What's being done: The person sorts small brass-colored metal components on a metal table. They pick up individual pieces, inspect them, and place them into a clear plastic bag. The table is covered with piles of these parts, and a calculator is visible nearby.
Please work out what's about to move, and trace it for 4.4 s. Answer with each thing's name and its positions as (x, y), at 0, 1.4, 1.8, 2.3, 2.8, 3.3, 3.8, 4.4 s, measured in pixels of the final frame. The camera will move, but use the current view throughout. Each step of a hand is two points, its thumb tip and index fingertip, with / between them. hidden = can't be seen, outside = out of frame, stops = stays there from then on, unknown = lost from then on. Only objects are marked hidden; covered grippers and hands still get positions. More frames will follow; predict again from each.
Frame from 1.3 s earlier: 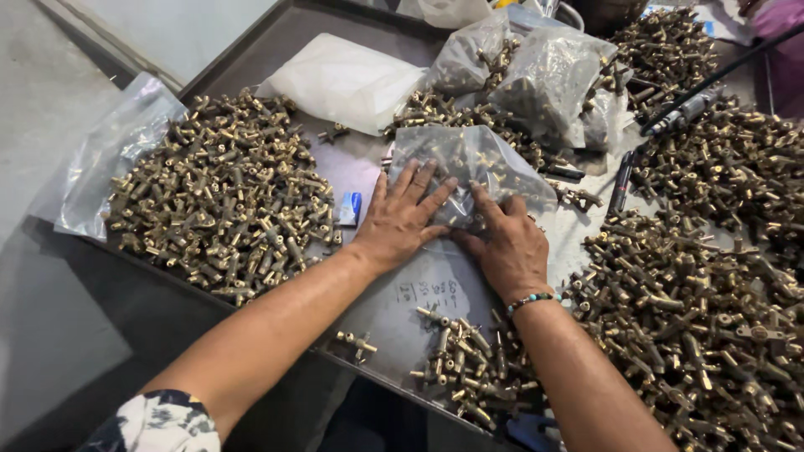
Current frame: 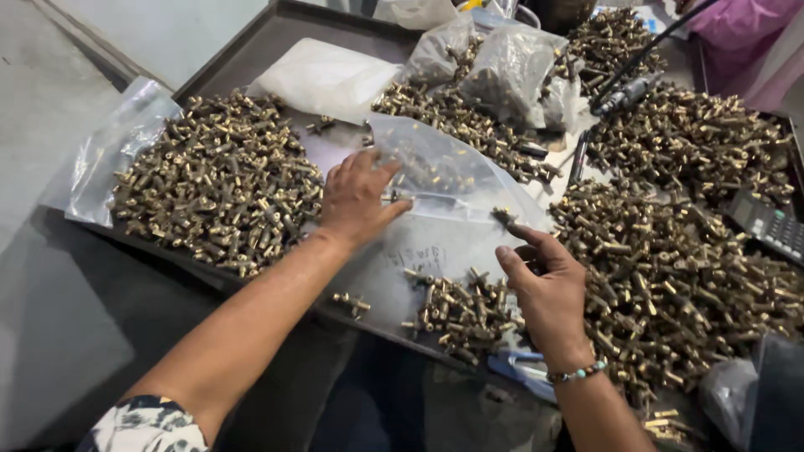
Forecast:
clear plastic bag of brass parts: (440, 171) (449, 150) (443, 151) (432, 155) (445, 136) (455, 168) stops
small dark brass fittings: hidden (515, 131) (551, 112) (556, 151) (561, 194) (534, 351) (533, 366) (521, 361)
small brass fitting: (418, 276) (418, 276) (418, 276) (418, 276) (418, 276) (418, 276) (434, 276) (385, 243)
left hand: (407, 211)/(400, 168) (481, 181)/(470, 131) (484, 182)/(476, 133) (467, 161)/(459, 138) (449, 170)/(444, 149) (420, 285)/(425, 263) (424, 278)/(421, 274) (404, 256)/(409, 238)
right hand: (500, 248)/(510, 224) (507, 140)/(507, 129) (530, 100)/(530, 94) (466, 122)/(471, 114) (578, 193)/(567, 182) (553, 346)/(538, 332) (537, 354)/(527, 349) (534, 346)/(525, 333)

